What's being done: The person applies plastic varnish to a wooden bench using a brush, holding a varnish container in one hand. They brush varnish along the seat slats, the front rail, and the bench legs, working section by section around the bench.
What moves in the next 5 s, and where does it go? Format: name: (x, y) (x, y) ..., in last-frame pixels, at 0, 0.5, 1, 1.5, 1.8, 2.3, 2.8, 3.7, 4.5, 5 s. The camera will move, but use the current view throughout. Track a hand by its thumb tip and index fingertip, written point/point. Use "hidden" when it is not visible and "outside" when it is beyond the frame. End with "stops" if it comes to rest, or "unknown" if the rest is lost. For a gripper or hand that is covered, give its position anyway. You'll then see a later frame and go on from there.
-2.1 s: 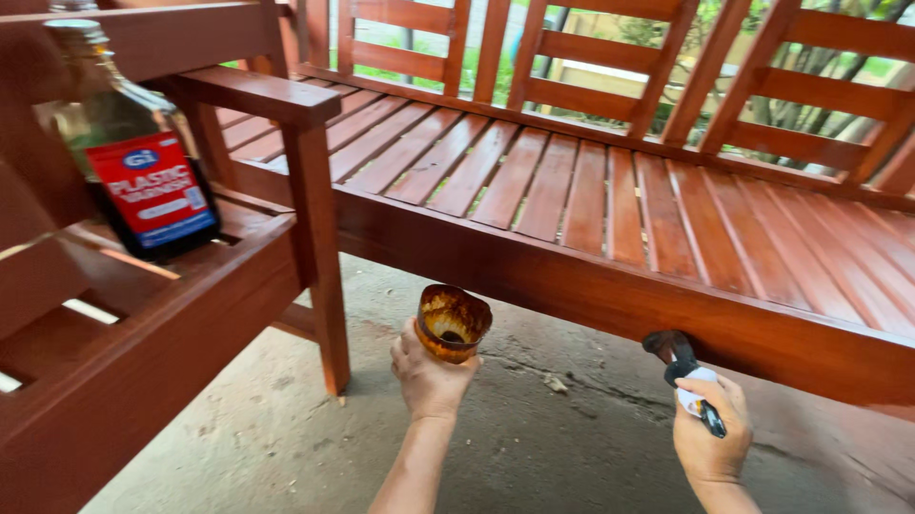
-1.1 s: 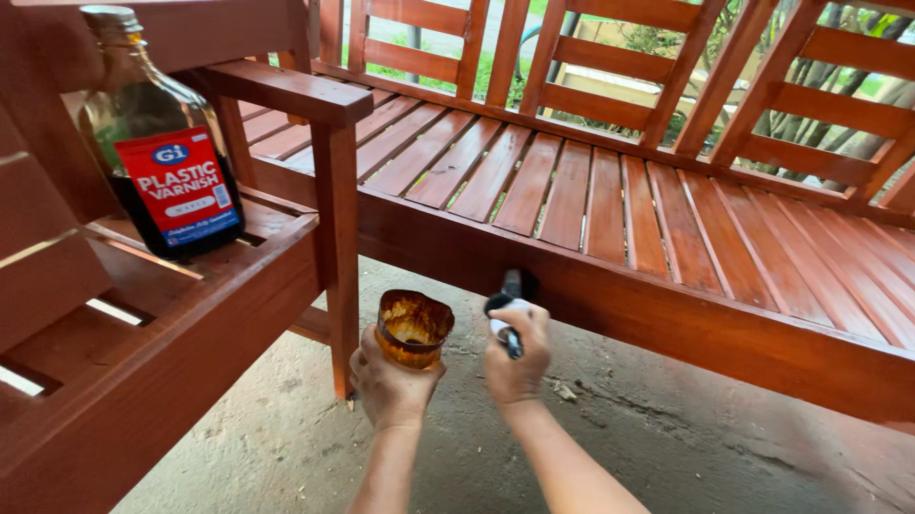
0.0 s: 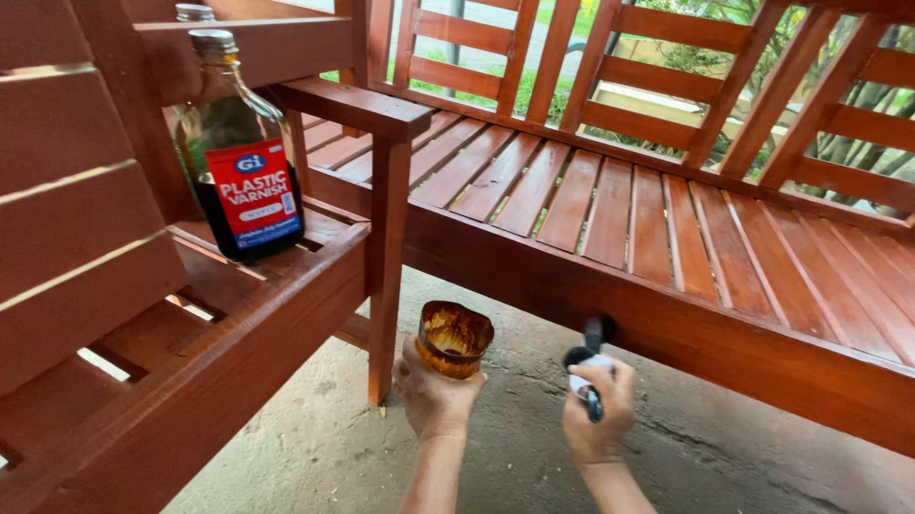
varnish-stained plastic cup: (453, 340) (410, 349) (443, 340) (456, 339) (455, 338) (551, 328) (654, 361) (509, 330) (426, 341) (488, 332)
paintbrush with cloth-wrapped black handle: (589, 367) (462, 320) (539, 342) (562, 344) (512, 324) (687, 383) outside (680, 354) (462, 275) (553, 290)
left hand: (484, 375)/(411, 333) (443, 369)/(366, 348) (474, 366)/(402, 330) (486, 372)/(414, 324) (488, 369)/(411, 324) (580, 366)/(510, 300) (677, 409)/(610, 326) (536, 355)/(467, 312) (455, 352)/(378, 331) (516, 350)/(448, 314)
right hand: (577, 378)/(576, 367) (462, 336)/(450, 321) (535, 360)/(528, 347) (556, 356)/(551, 349) (513, 337)/(506, 328) (677, 392)/(679, 383) (912, 471)/outside (658, 357)/(668, 355) (450, 276)/(454, 268) (551, 295)/(554, 287)

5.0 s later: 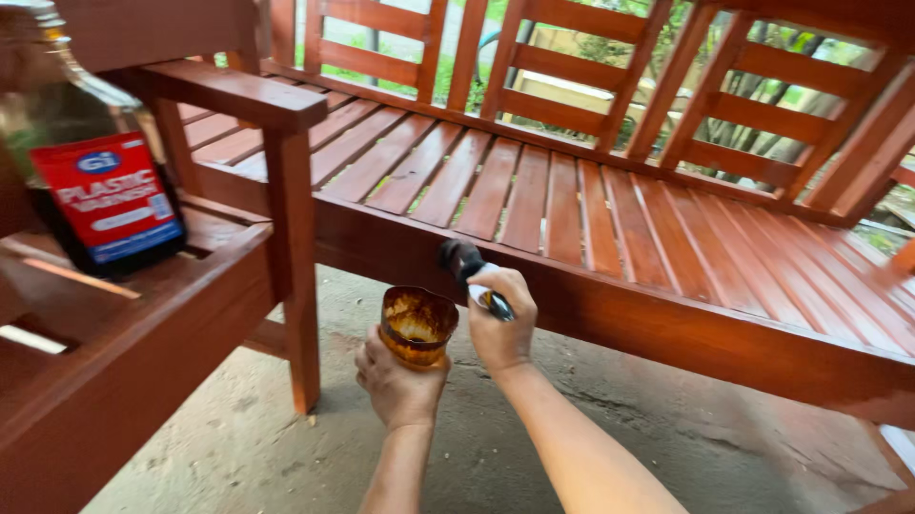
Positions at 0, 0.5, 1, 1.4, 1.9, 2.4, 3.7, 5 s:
varnish-stained plastic cup: (417, 327) (559, 331) (575, 335) (488, 328) (378, 331) (415, 336) (737, 393) (902, 470)
paintbrush with cloth-wrapped black handle: (478, 280) (625, 321) (764, 354) (649, 324) (413, 258) (439, 228) (878, 349) outside
left hand: (446, 342)/(374, 313) (575, 365)/(512, 310) (591, 378)/(528, 315) (507, 352)/(446, 315) (409, 351)/(336, 327) (437, 361)/(369, 323) (749, 442)/(693, 359) outside/(864, 429)
right hand: (476, 284)/(477, 276) (619, 331)/(627, 324) (763, 360)/(773, 354) (640, 327)/(644, 323) (409, 263)/(406, 256) (440, 218)/(450, 219) (885, 345)/(895, 331) outside

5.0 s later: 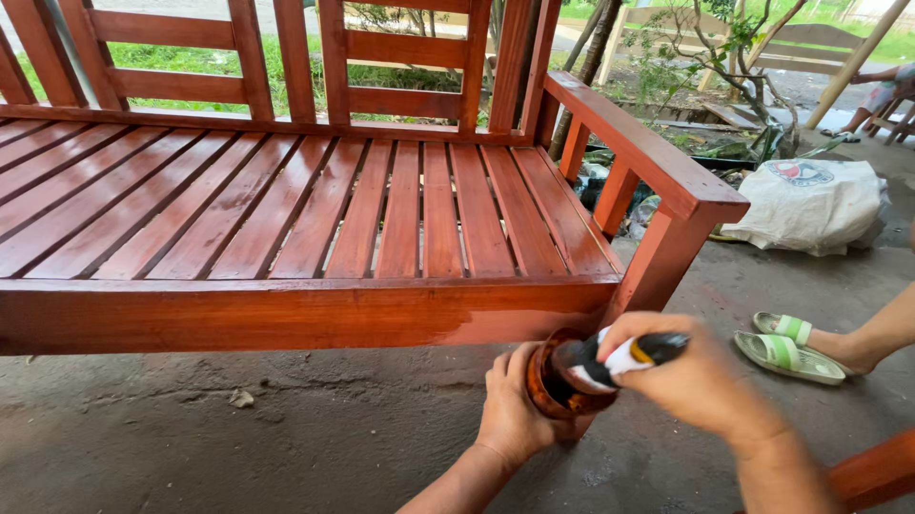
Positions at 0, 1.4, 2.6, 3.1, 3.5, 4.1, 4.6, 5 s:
varnish-stained plastic cup: (563, 377) (584, 380) (581, 373) (564, 383) (549, 382) (551, 369) (526, 375) (525, 394)
paintbrush with cloth-wrapped black handle: (603, 361) (661, 306) (696, 325) (671, 353) (627, 405) (630, 400) (589, 429) (616, 417)
left hand: (583, 424)/(537, 346) (580, 446)/(556, 347) (578, 434)/(549, 342) (558, 439)/(534, 349) (549, 435)/(518, 349) (553, 421)/(518, 334) (530, 425)/(492, 338) (523, 439)/(496, 363)
right hand: (616, 371)/(611, 356) (664, 341)/(640, 319) (683, 335)/(688, 324) (654, 363)/(662, 351) (615, 419)/(619, 410) (617, 406)/(621, 399) (585, 437)/(583, 422) (609, 425)/(610, 419)

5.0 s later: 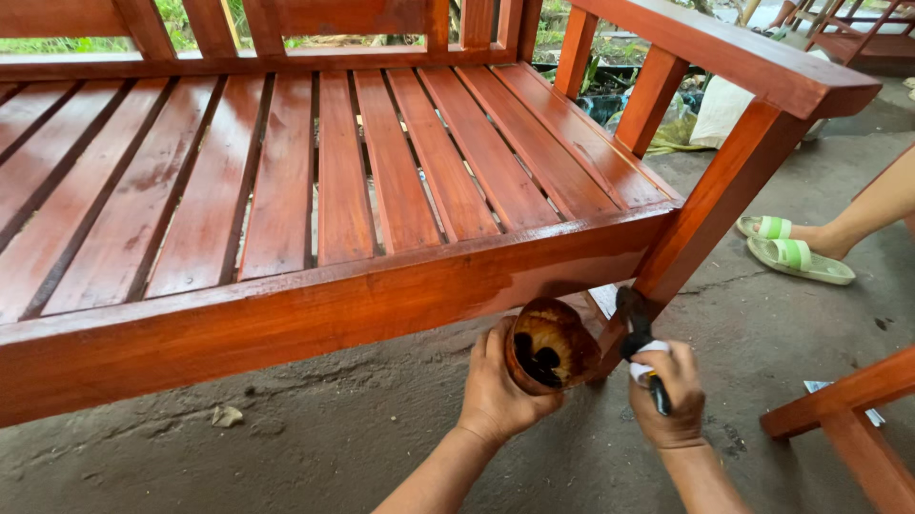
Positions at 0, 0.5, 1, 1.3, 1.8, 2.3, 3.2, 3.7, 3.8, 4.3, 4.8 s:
varnish-stained plastic cup: (550, 347) (525, 367) (513, 372) (509, 364) (545, 351) (509, 363) (544, 366) (490, 366) (466, 364) (386, 367) (407, 371)
paintbrush with cloth-wrapped black handle: (643, 351) (595, 384) (576, 396) (597, 375) (639, 335) (577, 383) (663, 330) (647, 293) (615, 301) (510, 352) (671, 313)
left hand: (558, 396)/(511, 320) (528, 411)/(488, 339) (521, 421)/(477, 345) (516, 409)/(471, 338) (559, 402)/(506, 324) (518, 411)/(472, 338) (553, 418)/(505, 336) (504, 415)/(447, 338) (487, 414)/(420, 333) (426, 407)/(331, 348) (443, 416)/(353, 350)
right hand: (636, 360)/(638, 354) (594, 396)/(588, 380) (576, 410)/(565, 395) (606, 386)/(595, 368) (643, 351)/(633, 339) (582, 399)/(568, 381) (655, 337)/(669, 331) (629, 301)/(643, 297) (600, 310)/(613, 305) (501, 367)/(511, 355) (656, 320)/(666, 316)

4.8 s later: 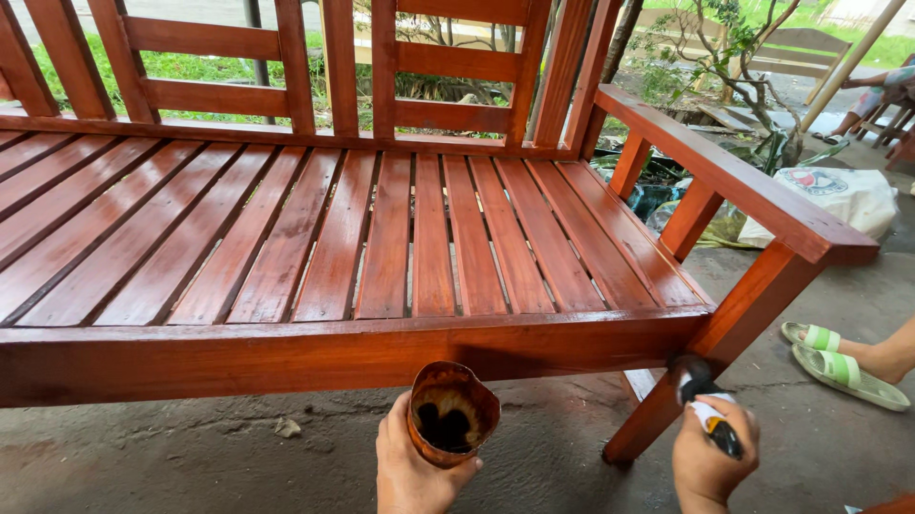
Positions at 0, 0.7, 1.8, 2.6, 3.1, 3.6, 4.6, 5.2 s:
varnish-stained plastic cup: (452, 414) (427, 403) (468, 403) (375, 352) (421, 349) (406, 350) (388, 349) (411, 358)
paintbrush with cloth-wrapped black handle: (703, 404) (536, 427) (688, 403) (417, 458) (601, 398) (678, 371) (712, 341) (729, 267)
left hand: (478, 462)/(408, 386) (457, 444)/(381, 379) (493, 452)/(425, 375) (407, 405)/(318, 337) (454, 403)/(367, 325) (439, 402)/(354, 327) (423, 399)/(330, 328) (445, 412)/(359, 330)
right hand: (688, 408)/(698, 406) (520, 434)/(530, 426) (675, 401)/(684, 401) (393, 455)/(397, 450) (595, 411)/(598, 397) (667, 373)/(675, 373) (710, 348)/(716, 340) (727, 273)/(732, 257)

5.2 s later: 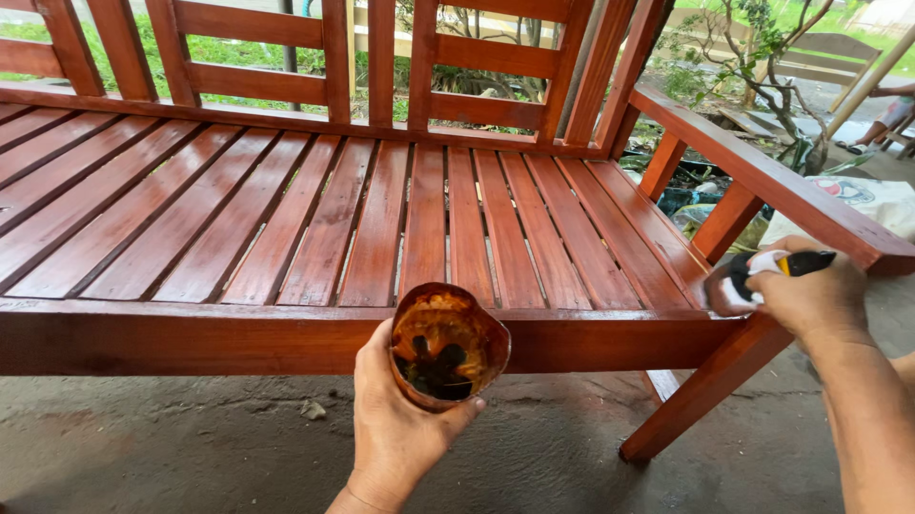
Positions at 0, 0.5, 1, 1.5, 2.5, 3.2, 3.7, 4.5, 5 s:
varnish-stained plastic cup: (446, 347) (385, 341) (231, 314) (295, 296) (324, 304) (154, 315) (301, 293) (344, 300) (262, 318)
paintbrush with cloth-wrapped black handle: (758, 273) (633, 306) (404, 327) (522, 365) (575, 384) (298, 439) (498, 399) (720, 400) (471, 414)
left hand: (478, 401)/(396, 318) (426, 392)/(336, 320) (309, 353)/(192, 310) (364, 334)/(262, 284) (384, 343)/(287, 293) (247, 345)/(115, 319) (365, 334)/(256, 280) (400, 341)/(302, 288) (327, 352)/(215, 310)
right hand: (757, 278)/(761, 263) (629, 317)/(632, 298) (395, 328)/(395, 319) (516, 378)/(523, 367) (563, 396)/(570, 386) (294, 464)/(284, 455) (494, 414)/(499, 402) (704, 409)/(715, 411) (451, 433)/(462, 417)

